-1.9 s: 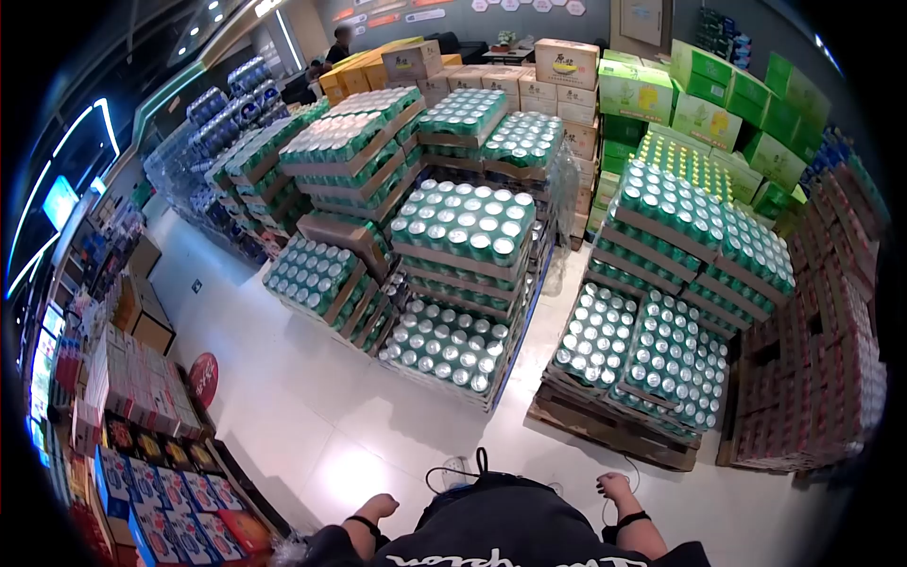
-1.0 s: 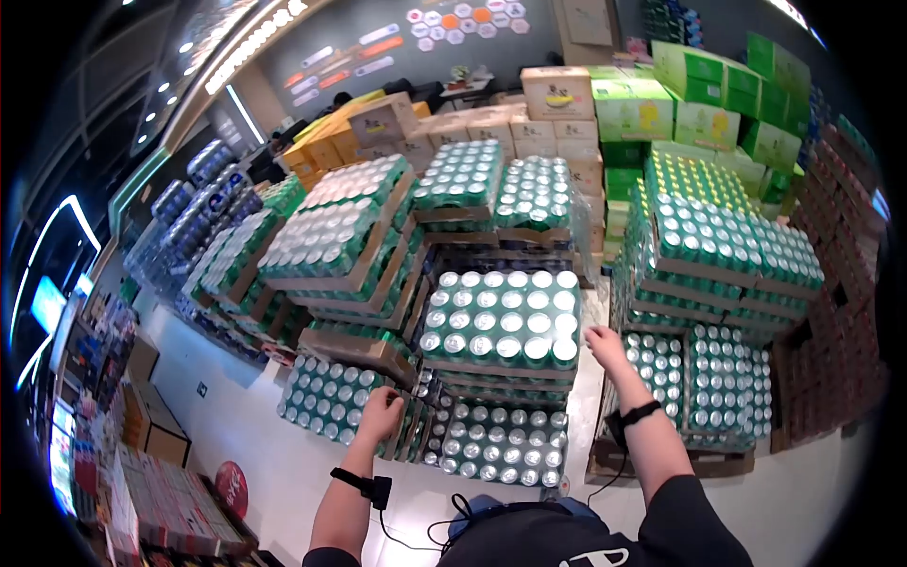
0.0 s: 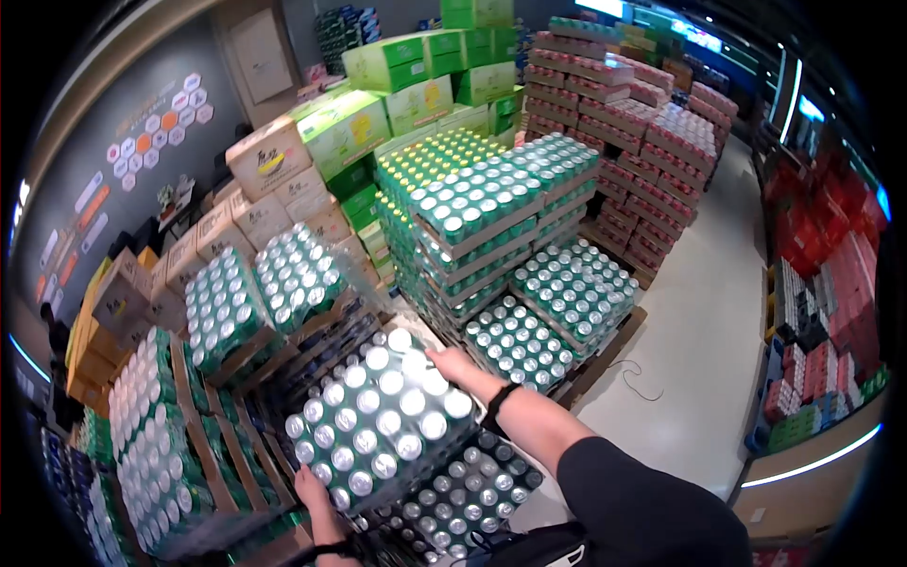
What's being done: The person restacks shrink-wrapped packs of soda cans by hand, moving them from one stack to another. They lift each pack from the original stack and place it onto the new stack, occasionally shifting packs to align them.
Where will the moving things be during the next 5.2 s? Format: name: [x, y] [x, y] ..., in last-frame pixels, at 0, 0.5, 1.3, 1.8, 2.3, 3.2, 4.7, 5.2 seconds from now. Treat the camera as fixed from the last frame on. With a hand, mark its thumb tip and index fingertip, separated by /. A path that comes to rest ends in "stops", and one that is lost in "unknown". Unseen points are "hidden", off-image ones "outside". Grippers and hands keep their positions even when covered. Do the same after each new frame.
shrink-wrapped pack of green cans: [378, 417] [584, 427] [730, 374] [664, 292] [598, 261] stops
left hand: [303, 465]/[313, 468] [513, 438]/[519, 450] [714, 320]/[706, 327] [639, 246]/[635, 250] [601, 245]/[599, 248] [665, 394]/[658, 404] outside outside
right hand: [426, 351]/[439, 365] [663, 387]/[653, 400] [782, 389]/[780, 394] [708, 296]/[709, 301] [634, 276]/[633, 278] [719, 330]/[719, 332] [457, 548]/[461, 545] outside

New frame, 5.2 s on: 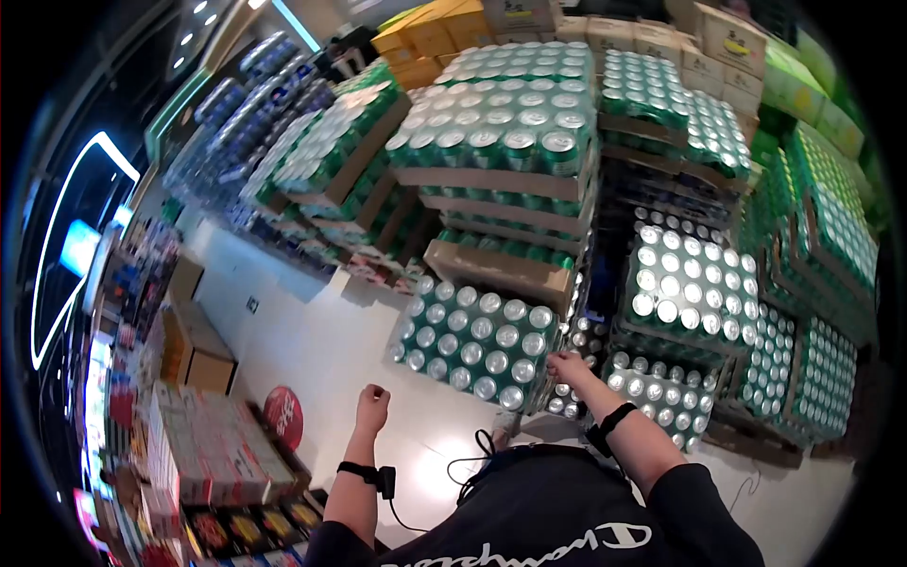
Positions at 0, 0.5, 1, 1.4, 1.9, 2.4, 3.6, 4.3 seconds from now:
shrink-wrapped pack of green cans: [475, 342] [473, 340] [478, 353] [589, 462] outside outside [784, 352] [777, 350]
left hand: [387, 392]/[383, 393] [402, 309]/[404, 320] [405, 317]/[408, 323] [535, 406]/[533, 407] [721, 535]/[712, 531] [772, 525]/[764, 523] [806, 318]/[807, 307] [759, 396]/[748, 396]
right hand: [548, 356]/[548, 358] [551, 352]/[545, 359] [562, 359]/[550, 366] [663, 511]/[654, 505] outside outside [788, 396]/[781, 396] [788, 441]/[784, 444]

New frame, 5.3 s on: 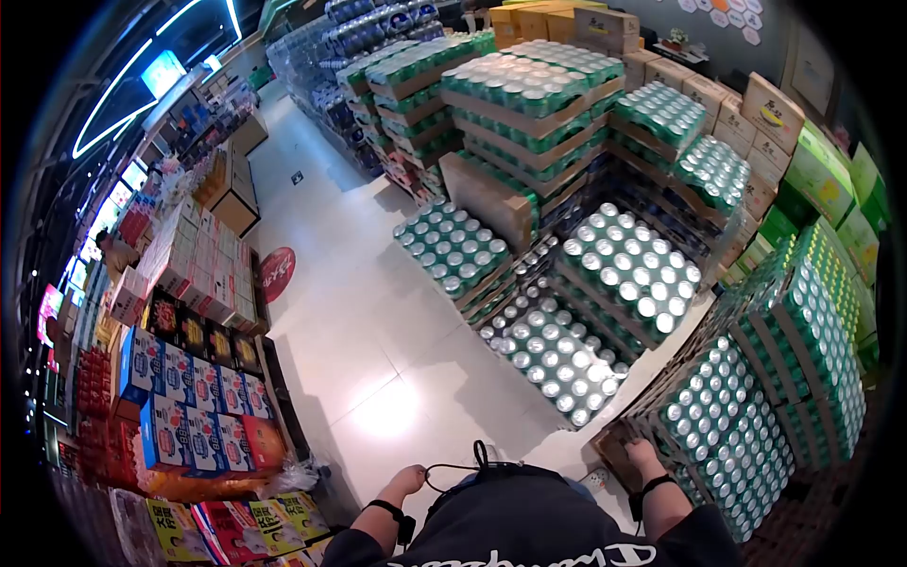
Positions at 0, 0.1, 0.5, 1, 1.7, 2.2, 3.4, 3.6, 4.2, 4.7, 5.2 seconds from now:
shrink-wrapped pack of green cans: [451, 248] [451, 248] [451, 248] [451, 248] [452, 245] [453, 240] [484, 550] [520, 546] [730, 415] [723, 398] [730, 391]
left hand: [428, 472]/[425, 473] [393, 473]/[393, 474] [361, 459]/[361, 467] [355, 306]/[354, 312] [418, 226]/[420, 225] [418, 210]/[420, 215] [556, 503]/[550, 499] [584, 502]/[582, 498] [772, 362]/[771, 361] [676, 411]/[663, 405] [692, 408]/[688, 394]
right hand: [624, 445]/[624, 447] [587, 440]/[588, 444] [515, 366]/[518, 367] [488, 292]/[490, 294] [475, 262]/[486, 279] [480, 252]/[481, 271] outside outside [710, 462]/[706, 458] [705, 453]/[695, 453] [712, 451]/[705, 455]

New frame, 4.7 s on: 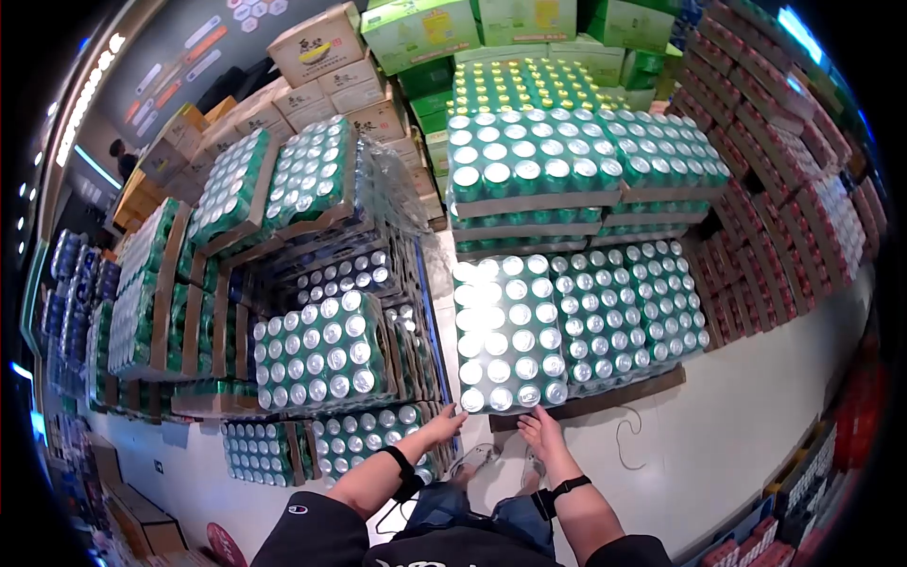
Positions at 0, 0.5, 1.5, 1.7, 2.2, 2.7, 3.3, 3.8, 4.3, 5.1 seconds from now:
shrink-wrapped pack of green cans: [319, 352] [319, 352] [319, 352] [319, 352] [318, 356] [321, 358] [325, 354] [424, 471] outside [620, 504]
left hand: [466, 414]/[458, 411] [478, 393]/[465, 382] [312, 538]/[314, 537] [270, 476]/[272, 473] [254, 377]/[259, 379] [253, 362]/[264, 370] [257, 365]/[268, 370] [331, 447]/[333, 445] [613, 560]/[602, 558] [644, 433]/[633, 428]
right hand: [539, 407]/[530, 415] [544, 398]/[543, 405] [409, 455]/[419, 453] [372, 451]/[385, 448] [363, 333]/[377, 336] [362, 316]/[371, 335] [357, 318]/[371, 335] [519, 498]/[506, 500] outside outside

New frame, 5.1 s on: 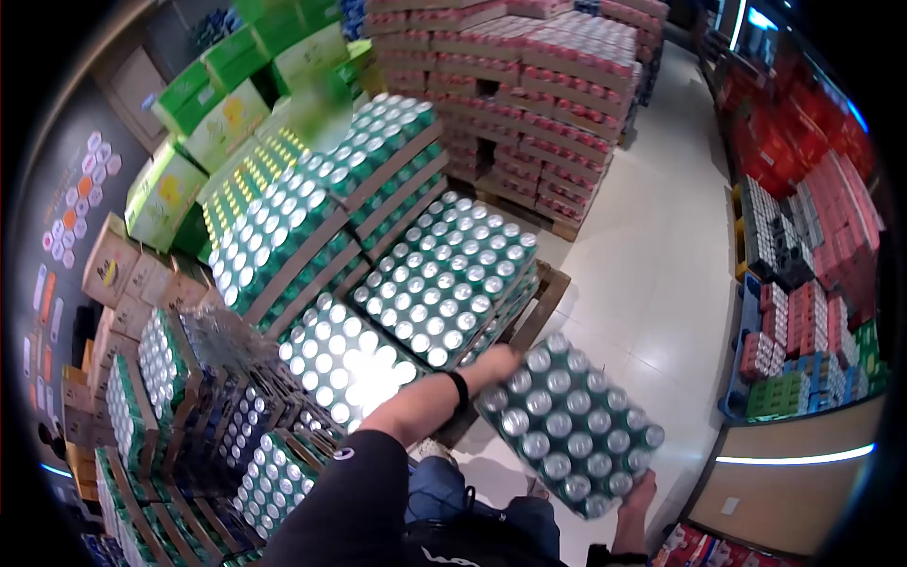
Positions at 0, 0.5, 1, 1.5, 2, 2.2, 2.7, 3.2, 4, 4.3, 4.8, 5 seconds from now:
shrink-wrapped pack of green cans: [570, 424] [417, 304] [407, 295] stops
shrink-wrapped pack of green cans: [274, 483] [274, 483] [274, 483] [274, 483] [274, 483] [274, 483] [274, 483] [274, 483] [280, 495] [283, 495] [354, 532] [426, 519]
left hand: [518, 358]/[509, 362] [357, 257]/[360, 258] [377, 370]/[374, 363] outside outside outside outside [260, 551]/[262, 555] [240, 522]/[255, 526] [241, 524]/[255, 526] [288, 551]/[298, 555] [336, 534]/[342, 538]
right hand: [650, 468]/[638, 461] [454, 323]/[452, 328] [466, 336]/[471, 343] [578, 360]/[584, 361] [433, 489]/[437, 486] [442, 538]/[447, 534] [387, 500]/[392, 497] [285, 484]/[296, 476] [270, 453]/[292, 457] [274, 454]/[293, 459] [383, 500]/[393, 510] [495, 492]/[497, 500]

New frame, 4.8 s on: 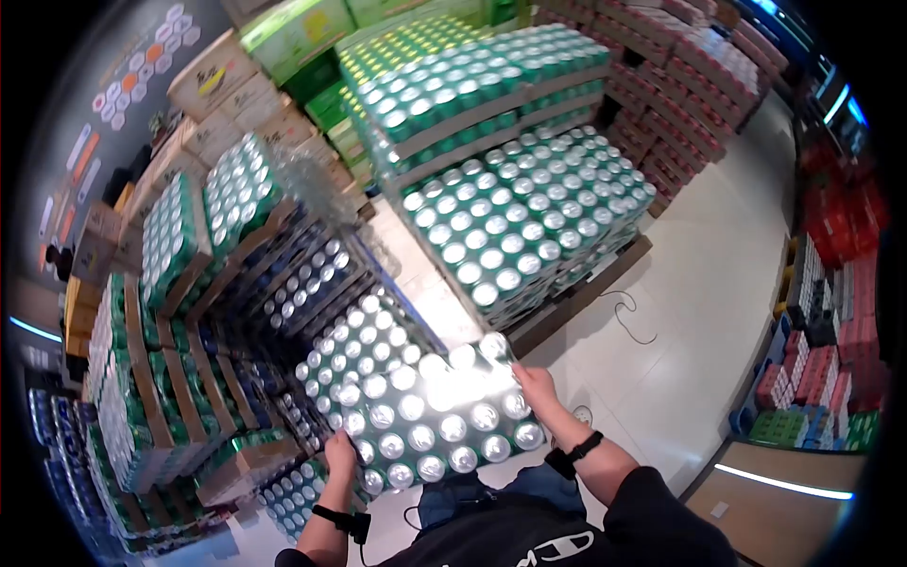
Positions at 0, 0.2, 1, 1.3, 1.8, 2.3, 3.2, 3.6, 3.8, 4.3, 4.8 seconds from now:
shrink-wrapped pack of green cans: [435, 415] [527, 408] [731, 315] [702, 236] [613, 154] stops
left hand: [341, 429]/[348, 437] [425, 410]/[425, 418] [709, 241]/[699, 251] [676, 167]/[670, 176] [610, 117]/[605, 119] [634, 233]/[623, 227] [674, 487]/[667, 491] [677, 546]/[680, 543] [647, 560]/[645, 557] outside outside
right hand: [515, 367]/[516, 384] [623, 378]/[617, 391] [786, 357]/[780, 363] [760, 272]/[752, 276] [650, 183]/[647, 187] [687, 244]/[686, 246] [663, 270]/[662, 268] [634, 402]/[624, 394] [609, 414]/[599, 405] [474, 467]/[476, 458] [357, 557]/[330, 524]

